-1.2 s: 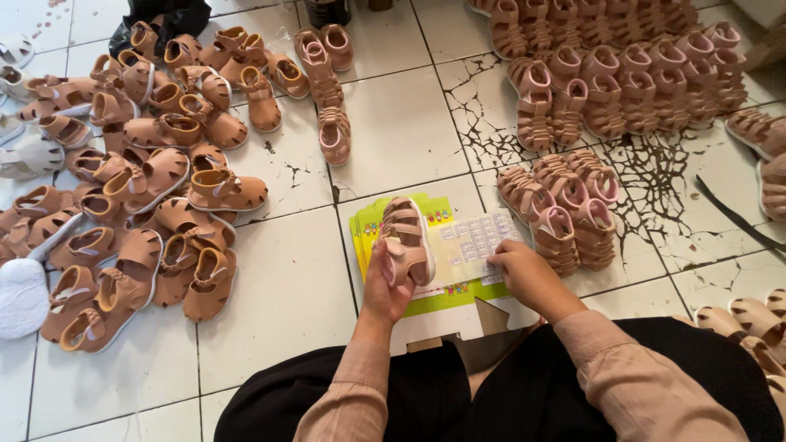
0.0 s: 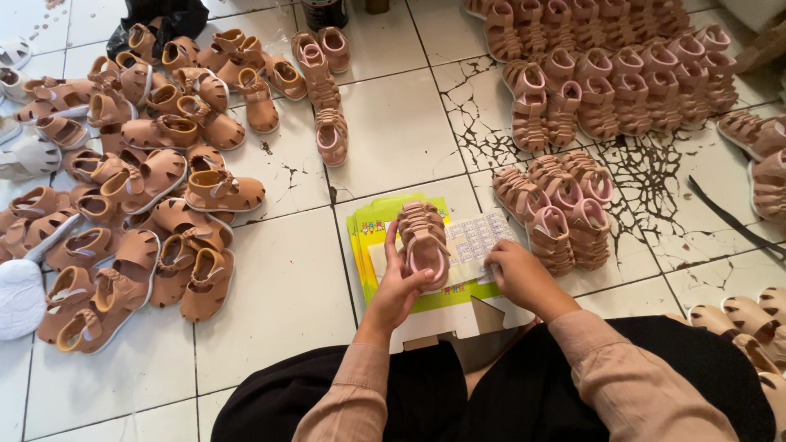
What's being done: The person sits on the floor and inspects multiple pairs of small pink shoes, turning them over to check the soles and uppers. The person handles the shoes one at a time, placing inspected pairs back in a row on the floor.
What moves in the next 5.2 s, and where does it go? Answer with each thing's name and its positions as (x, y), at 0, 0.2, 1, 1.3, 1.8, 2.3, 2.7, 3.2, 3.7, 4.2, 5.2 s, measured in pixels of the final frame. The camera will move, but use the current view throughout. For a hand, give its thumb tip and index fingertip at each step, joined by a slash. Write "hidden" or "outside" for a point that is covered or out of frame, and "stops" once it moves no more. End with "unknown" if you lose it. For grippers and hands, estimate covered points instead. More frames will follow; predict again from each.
pink strappy sandal: (422, 244) (426, 244) (441, 247) (441, 247) (431, 243) (445, 246) (647, 193) (635, 230) (624, 221) stops
pink strappy sandal: (753, 133) (753, 133) (753, 133) (753, 133) (753, 133) (753, 133) (753, 133) (753, 133) (753, 133) (742, 152) (423, 256)
pink strappy sandal: (770, 187) (770, 187) (770, 187) (770, 187) (770, 187) (770, 187) (770, 187) (770, 187) (782, 193) (757, 201) (483, 310)
left hand: (431, 274)/(395, 221) (439, 281)/(397, 221) (453, 296)/(408, 224) (453, 297)/(409, 224) (436, 284)/(399, 224) (408, 264)/(411, 232) (386, 255)/(406, 239) (392, 280)/(393, 265) (387, 271)/(393, 258) (379, 280)/(386, 267) (413, 265)/(395, 237)
right hand: (495, 268)/(490, 265) (497, 266)/(494, 255) (466, 273)/(452, 250) (466, 272)/(452, 252) (474, 270)/(438, 256) (455, 268)/(435, 244) (618, 208)/(627, 193) (596, 236)/(604, 221) (741, 202)/(758, 175) (741, 183)/(760, 168) (467, 265)/(461, 268)

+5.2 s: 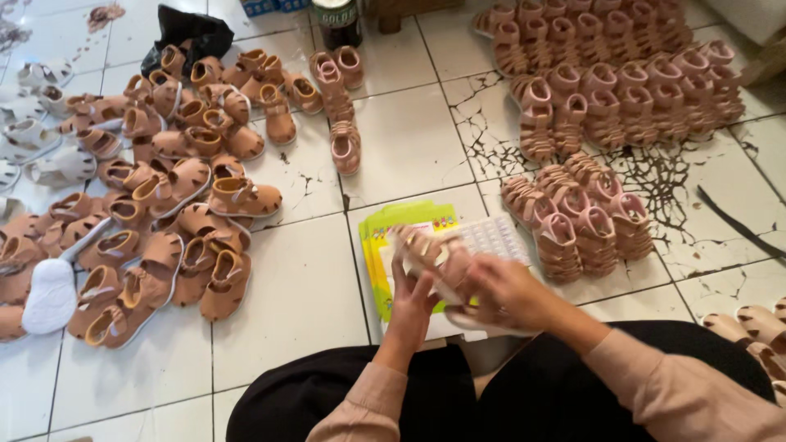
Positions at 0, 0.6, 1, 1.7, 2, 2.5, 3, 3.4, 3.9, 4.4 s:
pink strappy sandal: (432, 260) (405, 241) (407, 238) (414, 240) (418, 252) (431, 261) (430, 262) (426, 261) (419, 256) (397, 244)
pink strappy sandal: (491, 314) (473, 326) (473, 326) (473, 326) (473, 326) (473, 326) (473, 326) (473, 326) (473, 326) (462, 306)
left hand: (422, 270)/(405, 243) (422, 255)/(381, 229) (434, 266)/(382, 228) (436, 266)/(391, 230) (386, 247)/(428, 236) (398, 256)/(437, 245) (395, 257)/(432, 241) (393, 258)/(439, 252) (387, 252)/(418, 244) (409, 250)/(374, 239)
right hand: (475, 271)/(470, 274) (476, 268)/(469, 256) (470, 275)/(471, 268) (470, 277)/(472, 268) (473, 262)/(471, 250) (467, 277)/(445, 258) (465, 276)/(442, 257) (471, 277)/(438, 259) (466, 270)/(445, 262) (458, 326)/(457, 284)

